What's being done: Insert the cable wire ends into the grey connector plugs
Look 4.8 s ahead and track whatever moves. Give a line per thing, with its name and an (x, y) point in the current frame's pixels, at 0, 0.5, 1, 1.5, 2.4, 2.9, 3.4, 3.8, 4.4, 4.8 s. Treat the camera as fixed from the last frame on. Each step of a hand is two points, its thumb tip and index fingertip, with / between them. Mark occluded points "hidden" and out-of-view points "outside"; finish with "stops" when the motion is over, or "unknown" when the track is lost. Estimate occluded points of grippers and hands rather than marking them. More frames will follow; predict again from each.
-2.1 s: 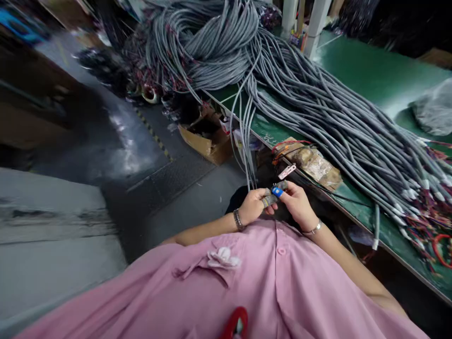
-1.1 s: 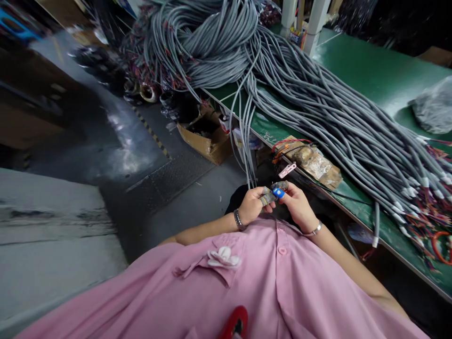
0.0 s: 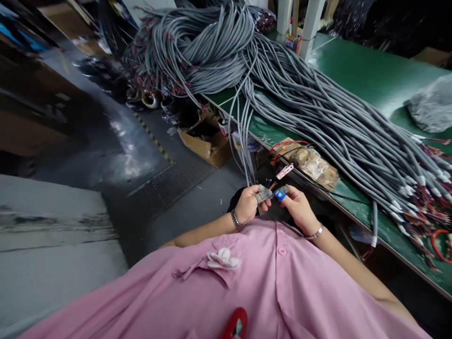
bunch of grey cables with coloured wire ends: (265, 195) (266, 195) (263, 195) (268, 187) stops
left hand: (270, 192)/(269, 198) (272, 193)/(270, 199) (269, 192)/(268, 198) (275, 185)/(273, 190) (273, 191)/(274, 193) (273, 187)/(273, 190) (273, 187)/(274, 188) (275, 187)/(275, 189) stops
right hand: (277, 194)/(278, 196) (276, 192)/(278, 195) (294, 180)/(289, 186) (294, 165)/(283, 173) (299, 165)/(284, 173) (296, 166)/(283, 172) (293, 164)/(284, 168) (295, 163)/(285, 170) stops

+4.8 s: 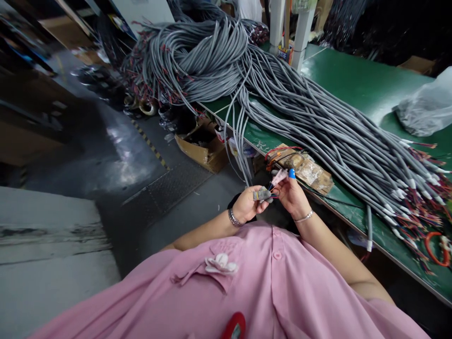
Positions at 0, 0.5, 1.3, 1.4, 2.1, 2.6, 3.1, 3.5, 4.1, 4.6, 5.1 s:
bunch of grey cables with coloured wire ends: (263, 195) (262, 199) (265, 195) (264, 196) (263, 193) (262, 197) (262, 195) (264, 191) (263, 191) (264, 193) (263, 206)
left hand: (268, 195)/(268, 198) (267, 195)/(267, 200) (270, 193)/(269, 197) (269, 193)/(269, 198) (267, 189)/(267, 195) (266, 193)/(266, 199) (265, 191)/(266, 195) (268, 188)/(267, 193) (267, 187)/(267, 191) (268, 190)/(267, 194) (268, 203)/(266, 208)
right hand: (291, 170)/(279, 176) (285, 173)/(277, 178) (288, 171)/(279, 177) (289, 171)/(279, 177) (287, 172)/(278, 176) (293, 171)/(278, 179) (285, 175)/(275, 181) (290, 174)/(278, 180) (288, 170)/(279, 176) (292, 170)/(278, 176) (273, 197)/(273, 198)

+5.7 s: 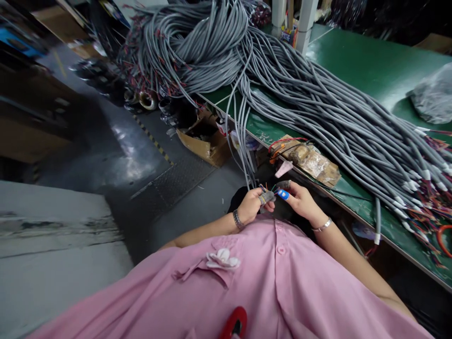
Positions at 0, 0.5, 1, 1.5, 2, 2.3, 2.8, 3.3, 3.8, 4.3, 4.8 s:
bunch of grey cables with coloured wire ends: (268, 197) (268, 200) (263, 195) (263, 194) (263, 195) (261, 195) (265, 198) (262, 195) (268, 187) stops
left hand: (274, 194)/(273, 199) (276, 200)/(274, 204) (268, 191)/(270, 195) (267, 189)/(269, 193) (268, 190)/(269, 193) (268, 191)/(268, 195) (270, 194)/(271, 201) (268, 191)/(268, 196) (274, 184)/(274, 188) stops
right hand: (278, 194)/(277, 190) (271, 190)/(275, 193) (268, 185)/(271, 188) (270, 187)/(272, 190) (273, 190)/(275, 193) (274, 193)/(275, 195) (272, 189)/(273, 193) (283, 183)/(279, 187) (292, 167)/(283, 174) (293, 164)/(283, 170) (292, 166)/(283, 170)

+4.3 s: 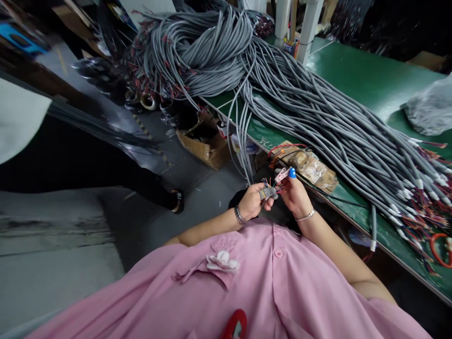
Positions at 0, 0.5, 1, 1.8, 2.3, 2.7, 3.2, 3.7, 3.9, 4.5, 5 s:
bunch of grey cables with coloured wire ends: (268, 192) (266, 194) (267, 191) (266, 191) (266, 193) (266, 204) (270, 208) (268, 204) (268, 203) (263, 200) (268, 191)
left hand: (274, 190)/(274, 195) (272, 190)/(272, 196) (273, 187)/(273, 192) (272, 187)/(270, 191) (273, 189)/(271, 194) (272, 202)/(270, 206) (279, 207)/(274, 211) (276, 202)/(273, 207) (275, 201)/(273, 207) (269, 196)/(269, 202) (274, 188)/(274, 193)
right hand: (292, 170)/(283, 175) (291, 171)/(282, 175) (291, 167)/(282, 173) (292, 170)/(283, 175) (294, 170)/(281, 176) (279, 193)/(279, 196) (275, 195)/(275, 198) (275, 196)/(276, 198) (274, 194)/(276, 196) (283, 185)/(280, 191) (293, 168)/(283, 177)

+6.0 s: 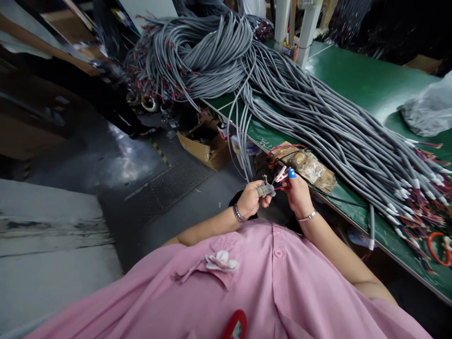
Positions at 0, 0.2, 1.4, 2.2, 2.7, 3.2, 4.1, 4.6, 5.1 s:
bunch of grey cables with coloured wire ends: (266, 190) (267, 190) (266, 190) (265, 192) (266, 189) (265, 191) (266, 190) (263, 193) (258, 204)
left hand: (272, 187)/(272, 192) (273, 187)/(273, 192) (269, 186)/(270, 191) (270, 188)/(269, 193) (271, 183)/(271, 189) (269, 186)/(270, 191) (271, 185)/(269, 189) (269, 189)/(267, 193) (266, 209)/(267, 205)
right hand: (291, 170)/(284, 177) (294, 170)/(282, 177) (294, 170)/(283, 174) (293, 169)/(282, 176) (292, 169)/(281, 173) (297, 169)/(283, 174) (290, 168)/(283, 173) (293, 172)/(282, 177) (291, 191)/(286, 188)

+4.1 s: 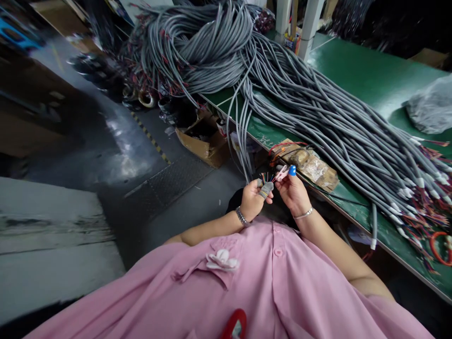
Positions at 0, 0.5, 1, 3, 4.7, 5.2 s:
bunch of grey cables with coloured wire ends: (266, 189) (263, 193) (259, 203) hidden hidden hidden
bunch of grey cables with white sleeves: hidden hidden hidden (303, 117) (373, 228) (197, 146)
left hand: (272, 185)/(269, 189) (269, 189)/(268, 192) (266, 209)/(268, 204) (302, 123)/(303, 120) (363, 230)/(375, 223) (198, 180)/(218, 189)
right hand: (291, 167)/(284, 172) (294, 171)/(283, 176) (292, 190)/(287, 188) (345, 197)/(346, 203) unknown

